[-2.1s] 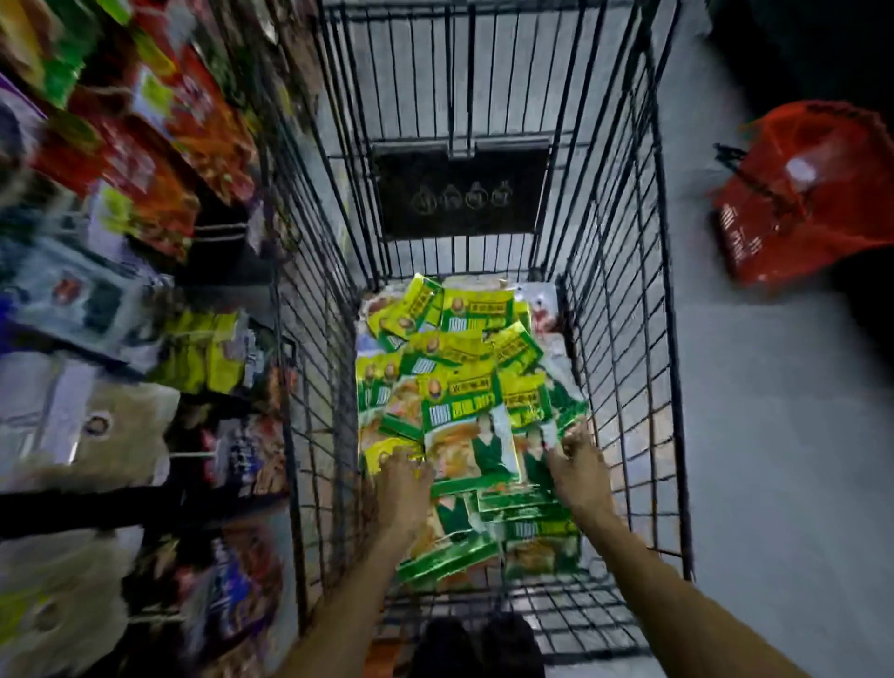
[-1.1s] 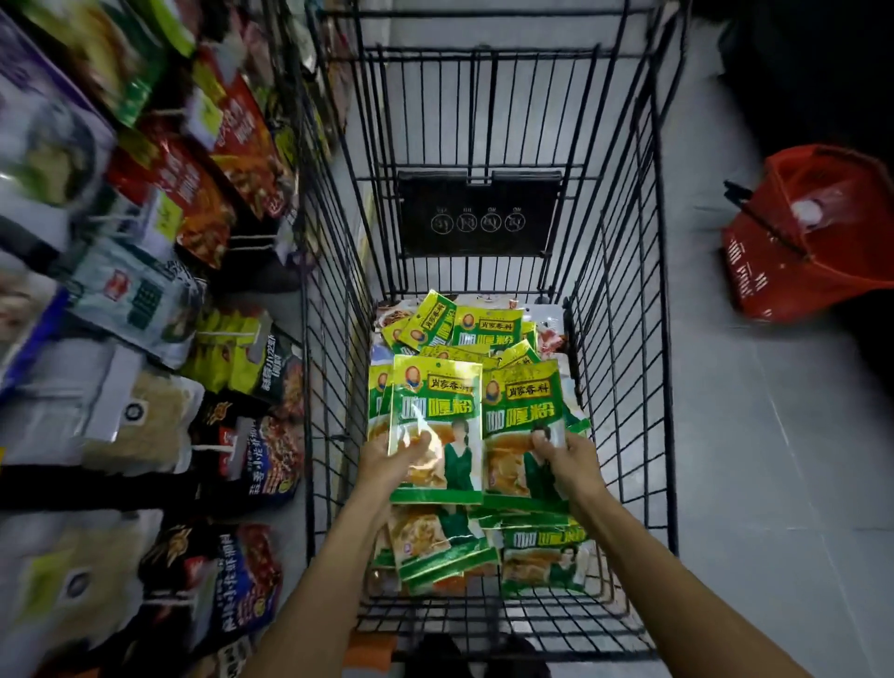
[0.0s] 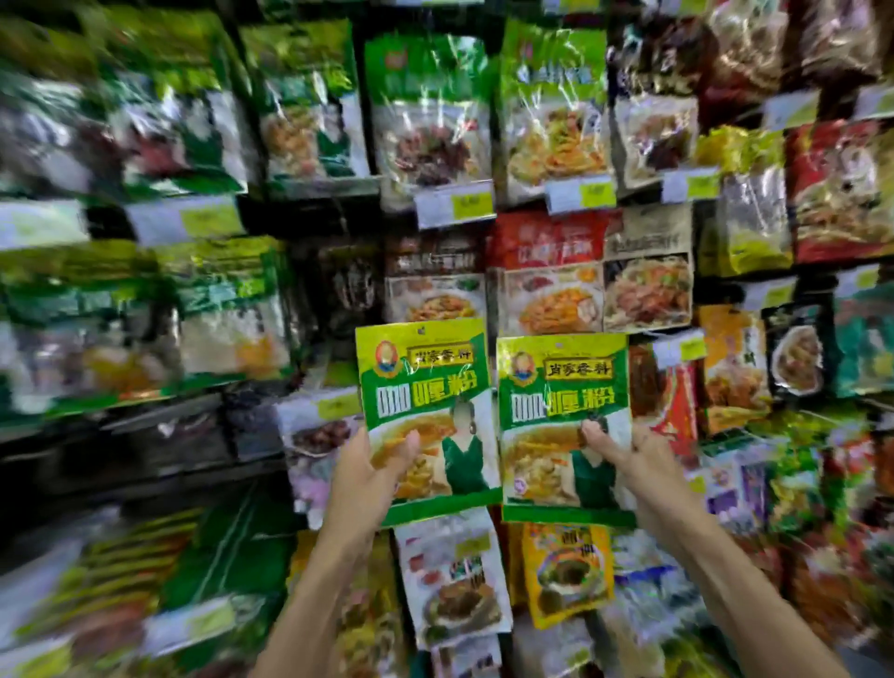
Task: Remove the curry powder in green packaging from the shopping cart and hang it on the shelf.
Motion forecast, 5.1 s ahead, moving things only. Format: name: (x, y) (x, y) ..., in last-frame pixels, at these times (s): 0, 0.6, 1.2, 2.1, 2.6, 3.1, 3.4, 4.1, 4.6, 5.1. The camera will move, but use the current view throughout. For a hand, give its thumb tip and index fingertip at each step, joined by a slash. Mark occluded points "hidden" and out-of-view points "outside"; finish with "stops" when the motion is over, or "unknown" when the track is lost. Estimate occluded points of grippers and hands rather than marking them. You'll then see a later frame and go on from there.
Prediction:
green curry powder packet: (427, 418) (226, 336) (226, 311) (292, 313) (350, 307) (355, 291) (361, 292) (348, 291) stops
green curry powder packet: (564, 426) (370, 315) (368, 295) (373, 294) hidden hidden hidden hidden hidden hidden
left hand: (417, 429)/(394, 400) (225, 349)/(216, 331) (226, 324)/(216, 307) (292, 328)/(283, 310) (225, 240)/(211, 221) (228, 229)/(201, 195) (230, 227)/(202, 195) (263, 257)/(255, 230) (647, 569)/(650, 584) outside
right hand: (580, 424)/(581, 444) (377, 302)/(385, 325) (379, 287)/(377, 300) (401, 282)/(405, 283) (376, 285)/(377, 316) (380, 266)/(380, 296) (383, 270)/(384, 295) (413, 297)/(421, 289) (789, 660)/(773, 675) outside

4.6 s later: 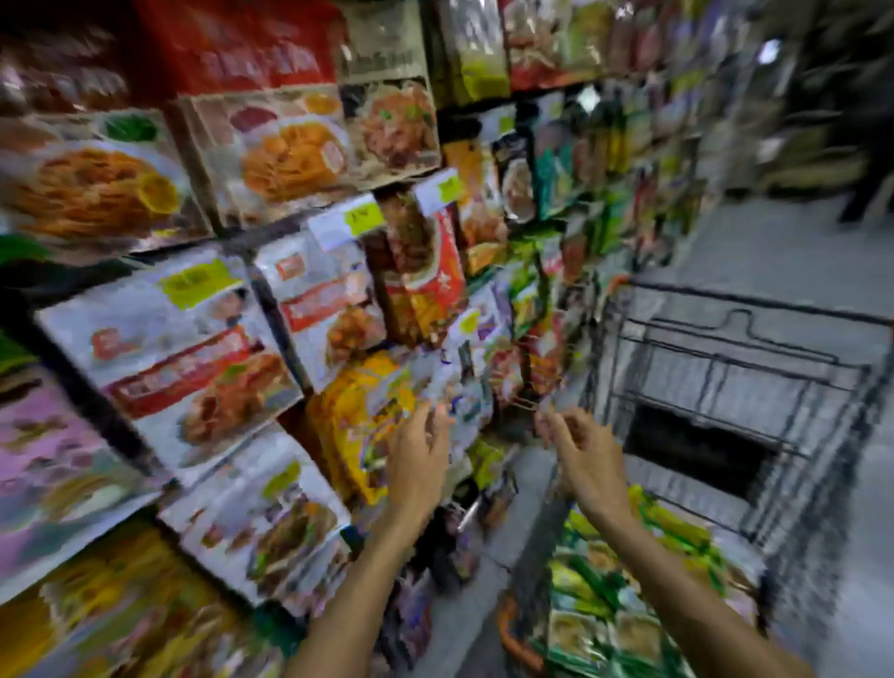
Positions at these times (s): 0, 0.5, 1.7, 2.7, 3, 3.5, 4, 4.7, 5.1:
green curry powder packet: hidden (586, 601) (570, 605) outside hidden hidden hidden hidden outside
green curry powder packet: hidden (647, 610) (673, 609) (314, 203) outside outside outside outside hidden
left hand: (441, 408)/(446, 418) (581, 545)/(582, 556) (562, 585)/(545, 578) outside unknown
right hand: (548, 418)/(542, 434) (694, 615)/(688, 634) (678, 632)/(689, 632) (352, 228)/(370, 259) outside outside outside outside outside

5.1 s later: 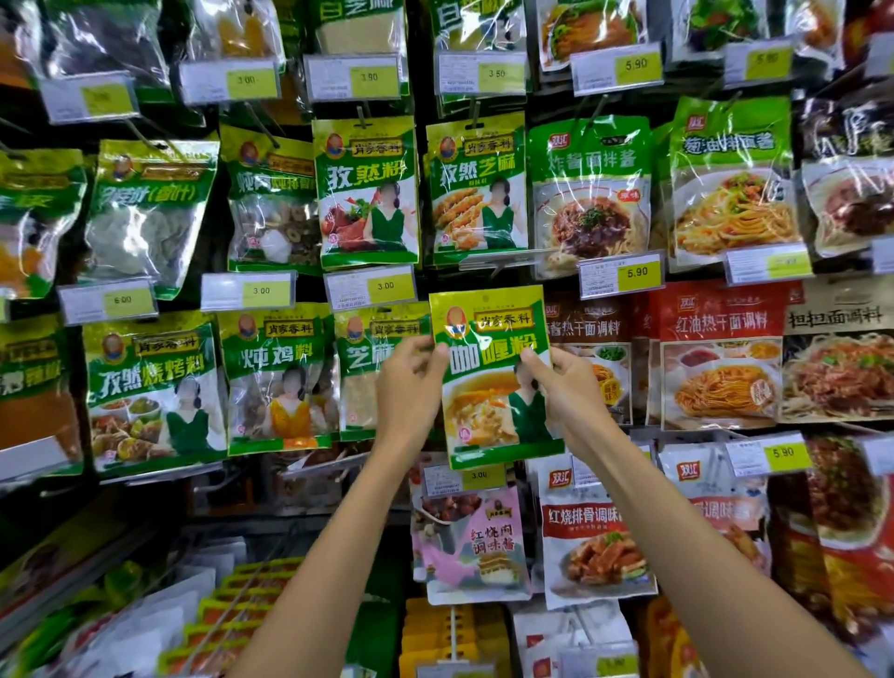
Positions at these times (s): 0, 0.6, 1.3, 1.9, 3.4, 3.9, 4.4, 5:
green curry powder packet: (496, 375) (508, 358) (499, 353) (519, 370) stops
green curry powder packet: hidden hidden hidden hidden hidden hidden outside (667, 444)
green curry powder packet: hidden hidden hidden hidden outside outside outside (509, 426)
left hand: (444, 343)/(430, 336) (398, 296)/(379, 266) (398, 295)/(381, 265) (734, 577)/(734, 571) outside outside outside (492, 415)/(493, 410)
right hand: (523, 346)/(520, 379) (537, 338)/(533, 359) (523, 341)/(543, 341) (883, 659)/outside unknown

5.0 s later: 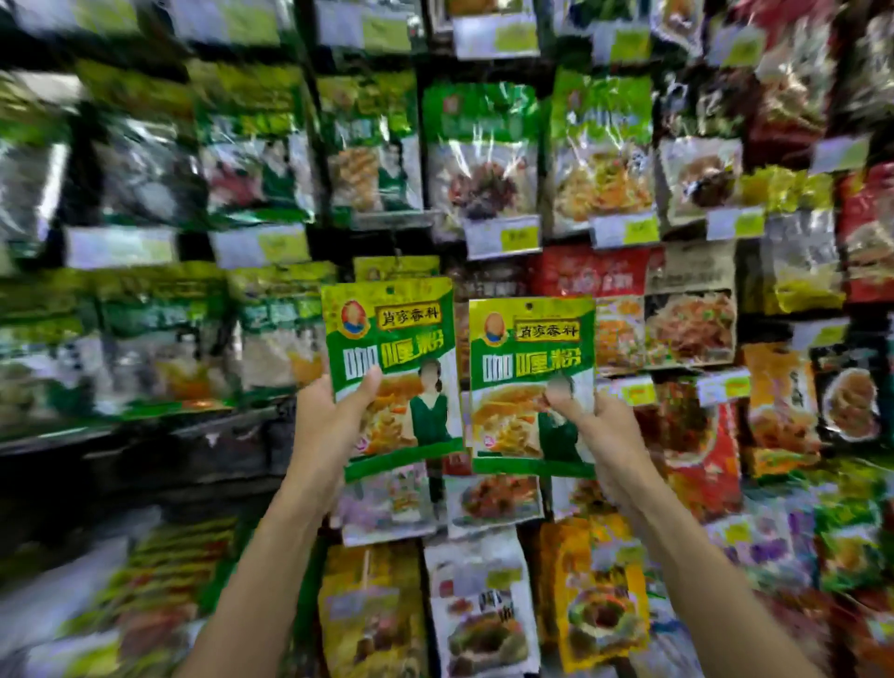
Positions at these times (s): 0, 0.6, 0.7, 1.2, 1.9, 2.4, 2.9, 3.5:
green curry powder packet: (532, 386) (413, 319) (412, 317) (410, 317) hidden hidden hidden hidden
green curry powder packet: (394, 375) (271, 323) (275, 318) (293, 312) (386, 324) (412, 322) (411, 321) (407, 316)
left hand: (378, 365)/(380, 361) (254, 303)/(251, 318) (259, 302)/(246, 321) (279, 295)/(279, 300) (374, 309)/(348, 322) (283, 241)/(267, 210) (284, 252)/(268, 222) (286, 254)/(271, 221)
right hand: (546, 386)/(565, 408) (430, 309)/(439, 332) (428, 309)/(448, 326) (418, 311)/(437, 323) (405, 297)/(416, 331) (431, 300)/(427, 325) (428, 300)/(425, 321) (427, 313)/(450, 314)

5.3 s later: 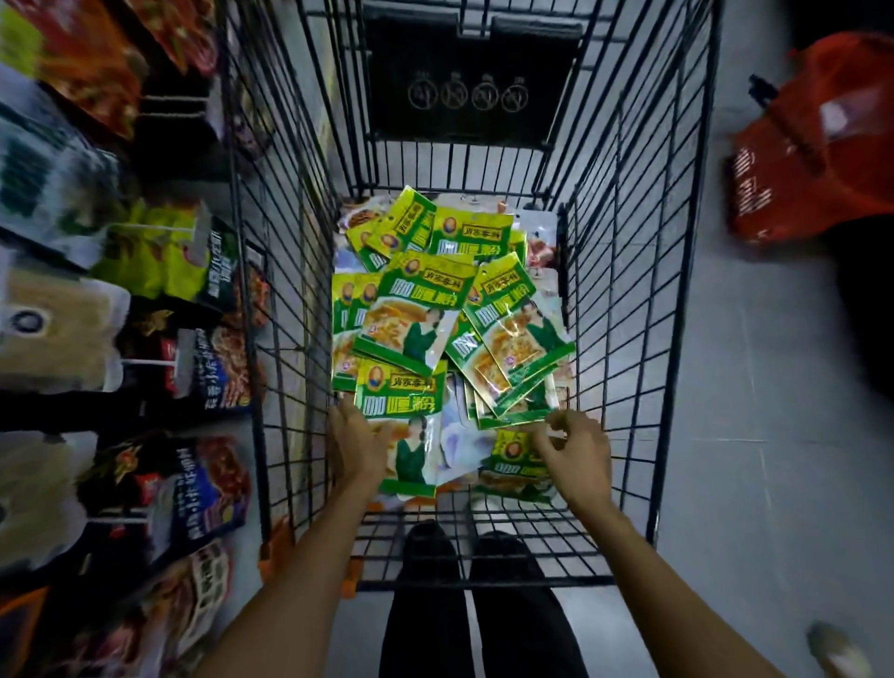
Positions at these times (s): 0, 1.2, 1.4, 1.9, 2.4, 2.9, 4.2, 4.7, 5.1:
green curry powder packet: (518, 463) (501, 393) (505, 396) (485, 323) hidden hidden hidden hidden hidden
green curry powder packet: (398, 426) (393, 436) (391, 440) (316, 425) hidden hidden hidden hidden hidden
left hand: (392, 423)/(350, 399) (386, 424)/(362, 420) (382, 425)/(376, 426) (290, 407)/(285, 414) unknown
right hand: (539, 426)/(547, 424) (506, 401)/(526, 401) (511, 402)/(518, 399) (499, 330)/(504, 332) unknown

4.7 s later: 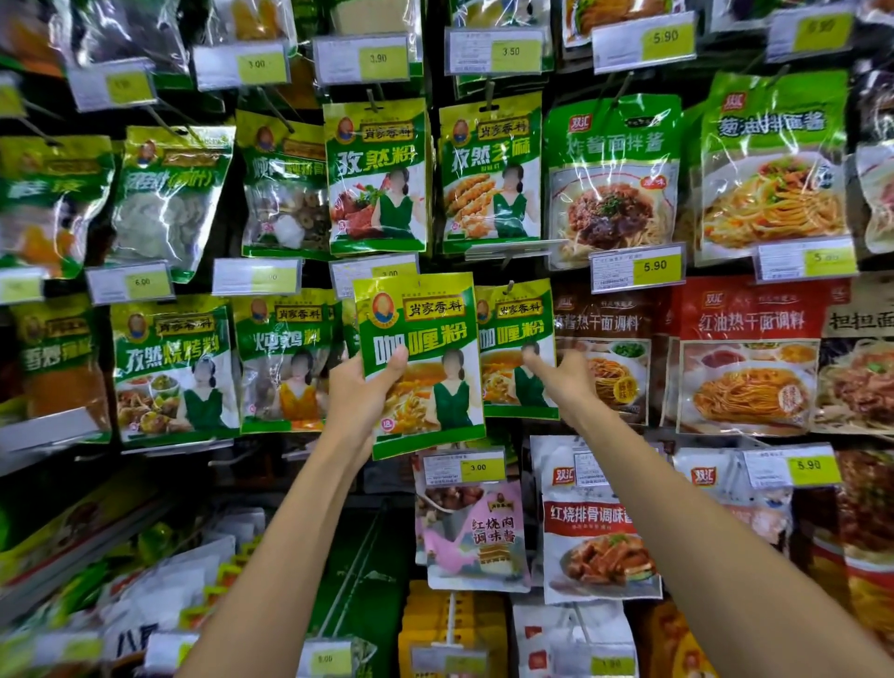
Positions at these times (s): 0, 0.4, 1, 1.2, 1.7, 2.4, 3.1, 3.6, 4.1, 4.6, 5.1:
green curry powder packet: (515, 350) (543, 321) hidden hidden hidden hidden hidden hidden hidden hidden hidden
green curry powder packet: (420, 363) (479, 372) (513, 348) (515, 354) (513, 354) (509, 351) hidden hidden hidden hidden hidden
left hand: (409, 347)/(408, 350) (465, 354)/(454, 375) (399, 280)/(386, 246) (397, 285)/(382, 252) (396, 282)/(383, 253) (406, 296)/(396, 267) outside outside outside outside outside
right hand: (525, 346)/(541, 363) (501, 354)/(498, 365) (533, 333)/(540, 359) (535, 341)/(543, 368) (531, 346)/(546, 366) (559, 355)/(565, 353) outside unknown

